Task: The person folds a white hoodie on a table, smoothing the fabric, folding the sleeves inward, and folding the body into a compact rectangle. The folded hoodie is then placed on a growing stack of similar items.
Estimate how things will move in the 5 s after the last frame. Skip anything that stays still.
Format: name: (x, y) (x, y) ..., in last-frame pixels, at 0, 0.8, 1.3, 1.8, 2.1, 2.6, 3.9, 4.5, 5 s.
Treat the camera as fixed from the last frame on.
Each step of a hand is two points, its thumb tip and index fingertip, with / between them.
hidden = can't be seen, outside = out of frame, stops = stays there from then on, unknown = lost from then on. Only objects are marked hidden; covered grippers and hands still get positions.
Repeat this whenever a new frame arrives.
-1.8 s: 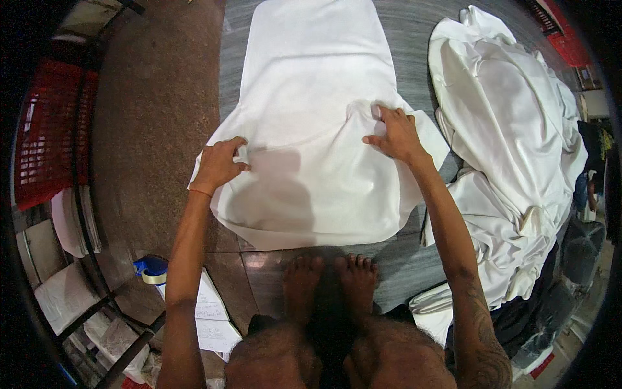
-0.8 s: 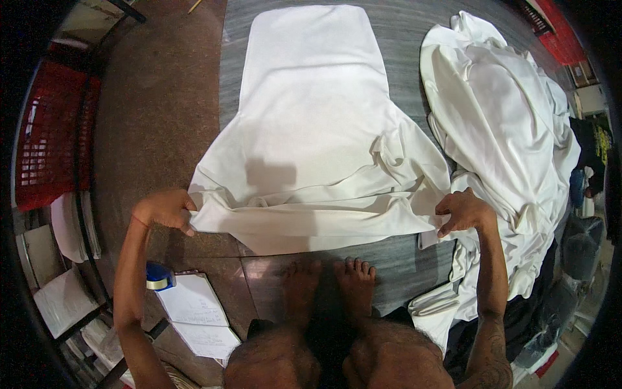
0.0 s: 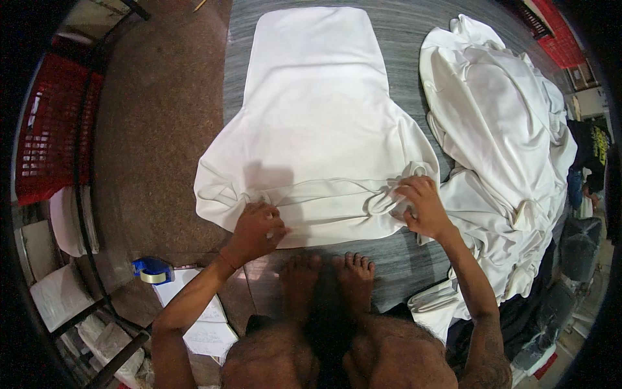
left hand: (284, 227)/(279, 220) (263, 252)/(267, 237) (233, 273)/(240, 259) (230, 285)/(249, 274) (220, 275)/(236, 264) (195, 264)/(201, 242) (221, 212)/(224, 211) (191, 181)/(181, 169) (187, 194)/(187, 183)
right hand: (407, 210)/(403, 194) (419, 251)/(420, 239) (441, 249)/(434, 239) (377, 224)/(371, 209) (380, 254)/(374, 226) (459, 235)/(466, 221) (418, 194)/(417, 197) (433, 165)/(434, 155) (441, 178)/(444, 171)

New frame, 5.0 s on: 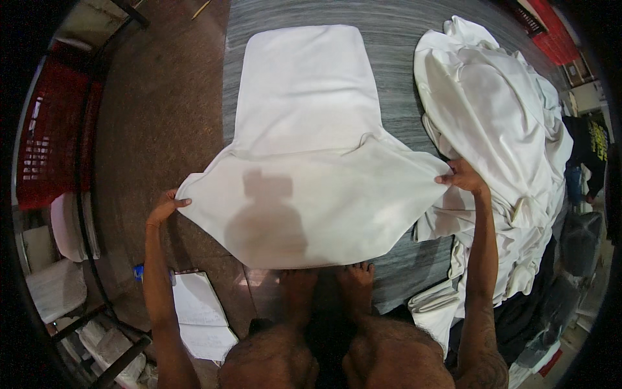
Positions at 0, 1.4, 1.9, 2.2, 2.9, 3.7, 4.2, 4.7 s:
left hand: (188, 199)/(188, 188) (175, 184)/(171, 184) (249, 212)/(231, 196) (252, 255)/(240, 246) (274, 264)/(267, 259) (237, 149)/(233, 147) (234, 137)/(225, 138) (253, 202)/(247, 194)
right hand: (438, 178)/(442, 172) (307, 196)/(307, 182) (355, 184)/(353, 182) (300, 166)/(314, 157) (280, 162)/(288, 156) (301, 180)/(310, 161) (296, 185)/(301, 167) (422, 158)/(438, 155)

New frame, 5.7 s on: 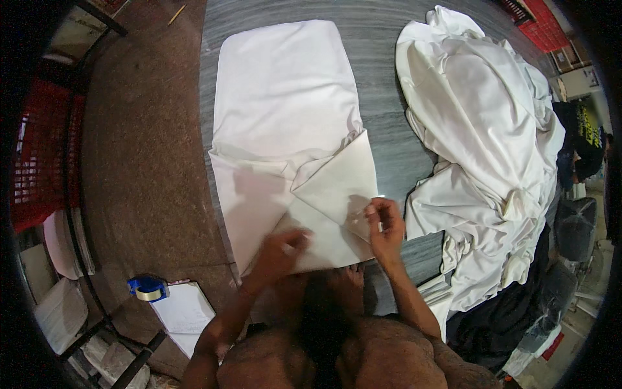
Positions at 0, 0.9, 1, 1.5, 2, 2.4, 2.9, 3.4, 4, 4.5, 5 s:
white hoodie: (290, 158) (289, 155) (288, 156) (287, 152) (282, 149) (287, 150) (284, 141) (287, 159) (283, 148) (278, 144) (289, 194)
left hand: (313, 247)/(311, 242) (286, 182)/(284, 163) (289, 181)/(286, 163) (322, 182)/(311, 158) (233, 107)/(229, 99) (229, 61)/(213, 61) (212, 44)/(214, 45) (208, 134)/(216, 124) (201, 63)/(204, 64) (178, 121)/(180, 105) (223, 254)/(220, 244)
right hand: (364, 210)/(371, 200) (373, 245)/(373, 239) (379, 226)/(380, 222) (368, 121)/(361, 116) (331, 88)/(332, 87) (322, 40)/(338, 40) (328, 26)/(331, 22) (360, 112)/(352, 104) (341, 46)/(341, 46) (382, 94)/(380, 82) (376, 234)/(371, 219)

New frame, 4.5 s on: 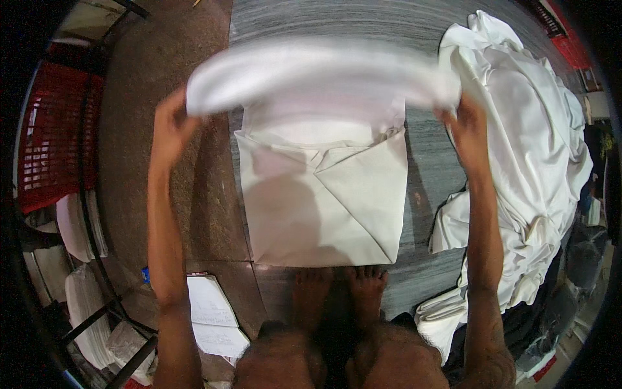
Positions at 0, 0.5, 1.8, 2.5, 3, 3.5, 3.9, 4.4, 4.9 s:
white hoodie: (323, 148) (324, 197) (328, 194) (325, 237) (325, 236) (327, 233) (326, 235) (316, 224) (322, 241)
left hand: (209, 111)/(213, 93) (247, 250)/(246, 241) (260, 215)/(252, 203) (277, 221)/(279, 201) (286, 270)/(285, 243) (273, 298)/(280, 288) (266, 298)/(271, 283) (232, 235)/(253, 227) (270, 284)/(260, 271)
right hand: (434, 108)/(433, 93) (405, 246)/(403, 230) (412, 180)/(409, 174) (369, 218)/(368, 195) (369, 284)/(370, 262) (390, 296)/(380, 284) (400, 296)/(395, 285) (390, 209)/(392, 194) (423, 231)/(419, 223)

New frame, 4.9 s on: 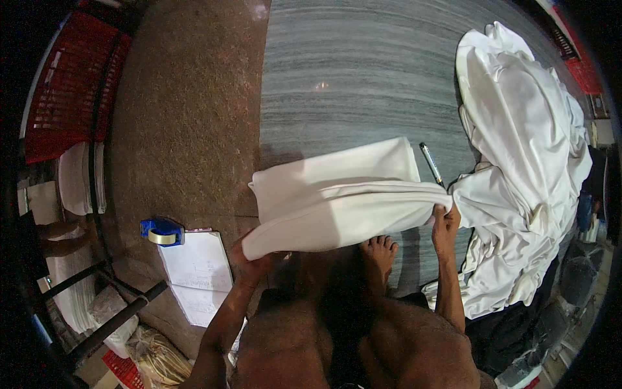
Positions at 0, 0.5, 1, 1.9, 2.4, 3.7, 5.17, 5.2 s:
white hoodie: (340, 199) (334, 187) (336, 124) (341, 175) (341, 169) (335, 171) (349, 159) (348, 160)
left hand: (281, 240)/(272, 226) (274, 194)/(270, 191) (247, 132)/(240, 119) (275, 128)/(265, 124) (268, 122)/(256, 116) (267, 210)/(261, 208) (301, 90)/(294, 87) (298, 91)/(290, 87)
right hand: (436, 202)/(432, 197) (397, 178)/(398, 173) (420, 118)/(421, 111) (414, 132)/(418, 129) (417, 129)/(426, 129) (278, 110)/(290, 97) (417, 115)/(432, 112) (415, 116)/(431, 111)

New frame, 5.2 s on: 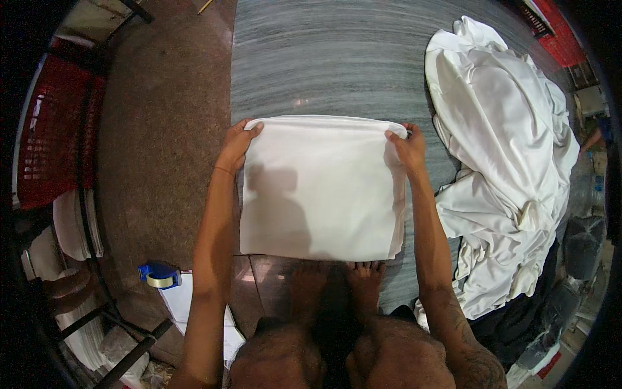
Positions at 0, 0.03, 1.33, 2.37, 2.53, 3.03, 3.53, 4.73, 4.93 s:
white hoodie: (324, 189) (323, 189) (292, 64) (308, 194) (311, 218) (305, 195) (285, 90) (317, 161) (320, 161)
left hand: (266, 127)/(260, 122) (264, 128)/(257, 124) (148, 67)/(155, 68) (253, 253)/(256, 242) (251, 267)/(252, 256) (232, 190)/(236, 191) (152, 94)/(158, 87) (241, 127)/(233, 133) (246, 121)/(240, 133)
right hand: (387, 133)/(402, 125) (384, 133)/(401, 124) (463, 52)/(443, 50) (381, 226)/(388, 214) (389, 246)/(392, 231) (377, 185)/(370, 174) (433, 68)/(430, 56) (378, 103)/(386, 110) (380, 102)/(389, 112)

